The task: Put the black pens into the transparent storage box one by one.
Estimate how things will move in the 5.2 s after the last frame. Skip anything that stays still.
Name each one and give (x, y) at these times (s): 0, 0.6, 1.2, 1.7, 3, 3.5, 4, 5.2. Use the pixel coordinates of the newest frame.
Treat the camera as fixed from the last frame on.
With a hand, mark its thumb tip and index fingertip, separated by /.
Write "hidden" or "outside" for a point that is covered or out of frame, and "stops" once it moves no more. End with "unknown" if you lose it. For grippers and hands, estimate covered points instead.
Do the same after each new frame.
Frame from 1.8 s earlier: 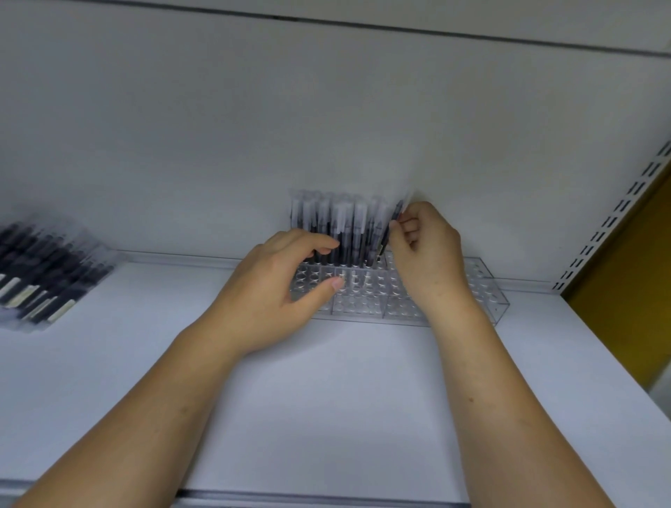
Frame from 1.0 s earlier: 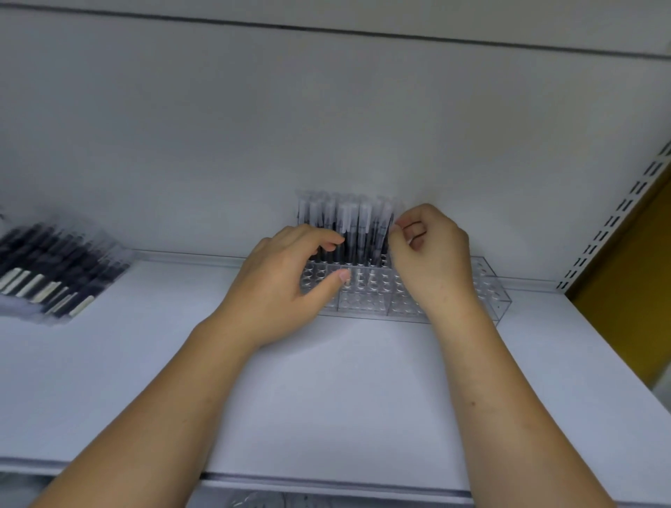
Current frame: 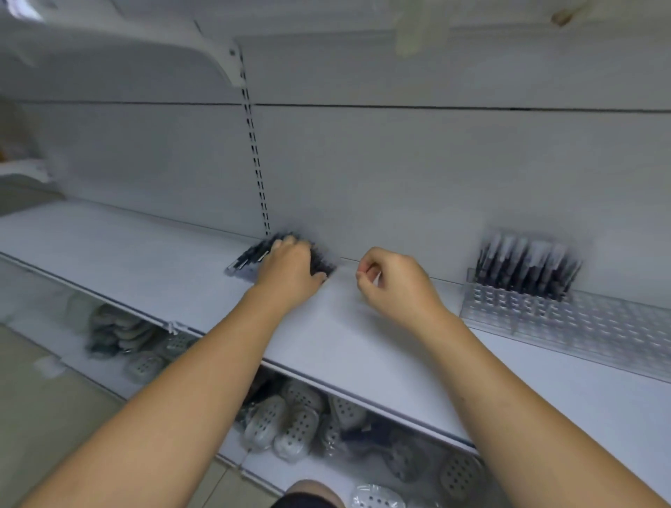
bunch of black pens: hidden (312, 269) (325, 267) (354, 237) (535, 265) (522, 271) stops
black pen with clear cap: hidden hidden hidden hidden (623, 259) (591, 267) (575, 275) hidden
left hand: (323, 275)/(305, 254) (312, 269)/(297, 255) (311, 270)/(309, 272) (364, 249)/(358, 267) (565, 268)/(569, 278) (545, 278)/(554, 279) (544, 283)/(556, 284) (544, 285)/(555, 286)
right hand: (361, 275)/(362, 276) (364, 277)/(363, 278) (376, 278)/(375, 280) (404, 269)/(403, 271) (633, 252)/(636, 235) (597, 265)/(596, 256) (571, 281)/(576, 281) (663, 256)/(659, 259)

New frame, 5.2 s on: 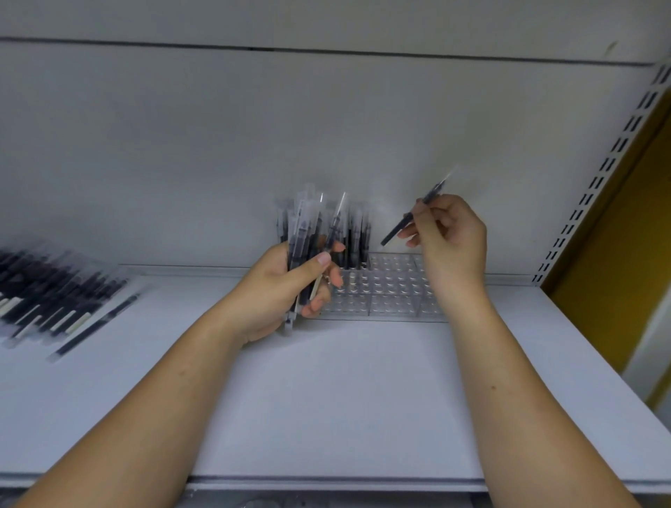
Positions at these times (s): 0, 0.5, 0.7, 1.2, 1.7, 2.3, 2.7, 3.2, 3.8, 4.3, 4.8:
black pen with clear cap: (416, 209) (382, 228) (370, 235) hidden hidden hidden hidden hidden hidden hidden hidden
black pen with clear cap: hidden hidden hidden hidden (338, 256) (404, 222) (403, 219) (381, 225) hidden hidden hidden
black pen with clear cap: hidden hidden hidden hidden hidden hidden hidden hidden hidden (351, 250) (411, 217)
left hand: (325, 256)/(339, 254) (324, 254)/(337, 251) (325, 253)/(338, 252) (327, 255)/(338, 258) (336, 262)/(349, 266) (331, 261)/(345, 265) (332, 257)/(345, 265) (334, 257)/(344, 265) (343, 259)/(332, 284) (343, 259)/(347, 283) (335, 257)/(350, 263)
right hand: (421, 207)/(419, 210) (381, 232)/(382, 231) (368, 243)/(370, 245) (375, 238)/(382, 235) (348, 244)/(349, 251) (421, 207)/(415, 213) (412, 212)/(409, 211) (383, 227)/(384, 231) (382, 227)/(380, 230) (360, 230)/(358, 239) (422, 203)/(418, 200)

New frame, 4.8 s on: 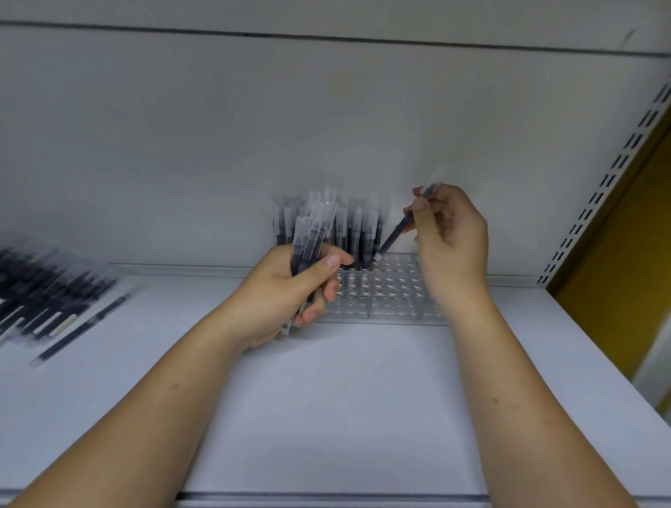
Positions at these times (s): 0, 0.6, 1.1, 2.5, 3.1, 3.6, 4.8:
black pen with clear cap: (410, 216) (382, 228) (378, 234) hidden hidden hidden hidden
black pen with clear cap: hidden hidden hidden (415, 219) (381, 235) hidden hidden
left hand: (330, 256)/(347, 263) (332, 257)/(347, 264) (339, 261)/(336, 275) (336, 246)/(323, 282) (325, 251)/(341, 252) (327, 252)/(345, 258) (322, 243)/(342, 249)
right hand: (422, 200)/(417, 197) (383, 223)/(384, 225) (383, 232)/(386, 232) (432, 194)/(432, 196) (378, 226)/(385, 231) (387, 216)/(398, 223) (416, 201)/(420, 209)

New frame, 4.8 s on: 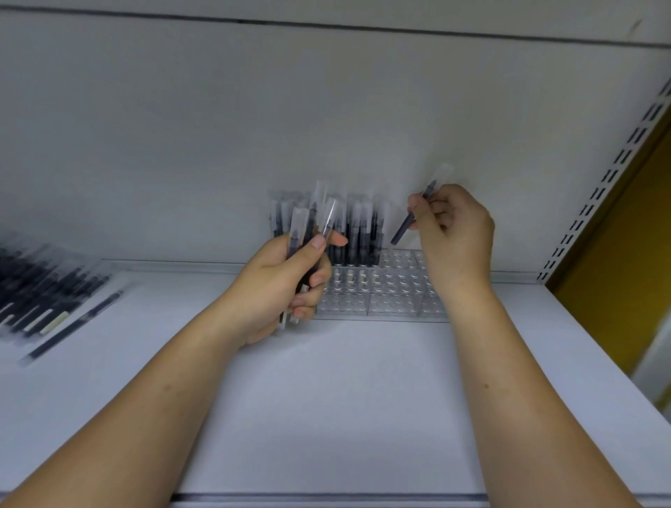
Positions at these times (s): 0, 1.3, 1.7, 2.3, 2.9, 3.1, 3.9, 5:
black pen with clear cap: (419, 206) (393, 221) (389, 229) hidden hidden hidden hidden hidden
black pen with clear cap: hidden hidden hidden (330, 257) (387, 226) (418, 214) (393, 228) hidden
left hand: (320, 239)/(340, 245) (322, 244)/(342, 251) (323, 245)/(343, 252) (331, 250)/(352, 269) (332, 253)/(356, 267) (331, 254)/(356, 266) (329, 250)/(336, 266) (335, 256)/(353, 272)
right hand: (416, 196)/(421, 204) (386, 233)/(387, 243) (386, 236)/(388, 244) (352, 236)/(349, 243) (412, 195)/(404, 205) (434, 190)/(433, 196) (393, 218)/(398, 226) (354, 239)/(351, 241)

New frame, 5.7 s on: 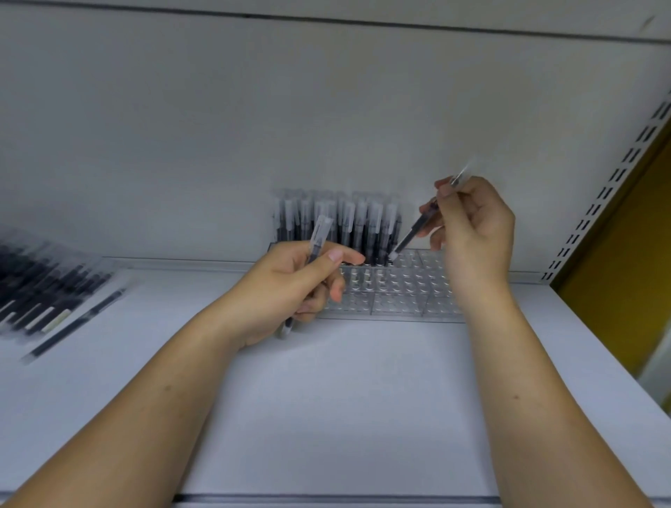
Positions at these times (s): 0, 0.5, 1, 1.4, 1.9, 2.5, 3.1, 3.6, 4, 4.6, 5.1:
black pen with clear cap: (430, 213) (413, 221) (398, 234) (394, 236) hidden hidden hidden hidden hidden hidden hidden
black pen with clear cap: (306, 272) (303, 268) (306, 268) (307, 262) (324, 253) (379, 222) (424, 212) (403, 231) hidden hidden hidden
left hand: (332, 253)/(355, 261) (326, 243)/(344, 256) (318, 246)/(334, 256) (317, 234)/(340, 244) (329, 235)/(350, 224) (334, 238)/(345, 216) (364, 280)/(364, 245) (363, 279)/(363, 247) (362, 278)/(361, 249) (232, 262)/(222, 229) (64, 333)/(21, 293)
right hand: (442, 190)/(437, 192) (414, 203)/(414, 209) (388, 230)/(400, 239) (404, 207)/(407, 215) (331, 261)/(330, 251) (378, 224)/(382, 217) (423, 214)/(423, 211) (404, 235)/(400, 236) (421, 229)/(419, 229) (307, 231)/(311, 234) (76, 282)/(87, 286)

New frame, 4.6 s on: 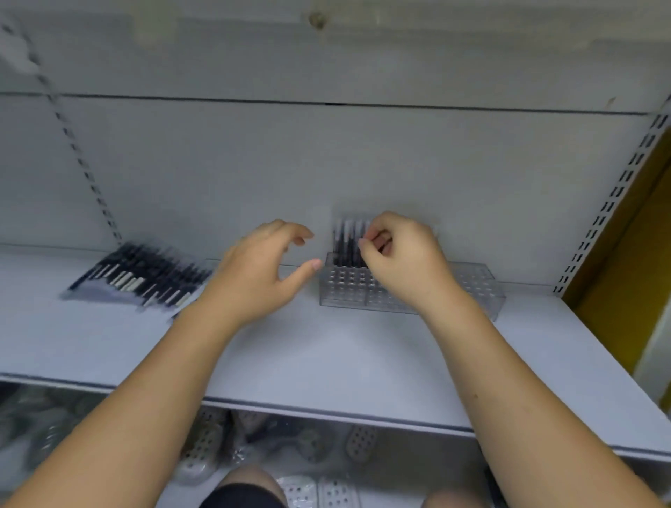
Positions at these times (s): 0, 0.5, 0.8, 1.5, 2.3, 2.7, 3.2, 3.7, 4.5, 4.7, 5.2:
bunch of black pens: hidden hidden hidden (218, 287) (367, 259) (394, 232) (391, 238) (392, 242) stops
black pen with clear cap: hidden hidden hidden hidden (389, 276) (482, 230) (459, 226) (445, 238) (434, 247) (434, 248) hidden
left hand: (317, 260)/(309, 239) (195, 306)/(166, 279) (201, 302)/(172, 287) (197, 301)/(196, 302) (375, 283)/(393, 270) (402, 249)/(411, 255) (405, 250)/(411, 257) (396, 259)/(411, 260) (393, 258)/(408, 260) (395, 258)/(412, 261) (402, 262)/(416, 277)
right hand: (365, 242)/(368, 244) (223, 268)/(228, 271) (225, 275)/(227, 279) (251, 288)/(251, 293) (385, 269)/(381, 271) (491, 217)/(483, 224) (454, 227)/(454, 212) (439, 241)/(455, 229) (440, 252)/(441, 247) (446, 239)/(443, 240) (422, 245)/(425, 251)

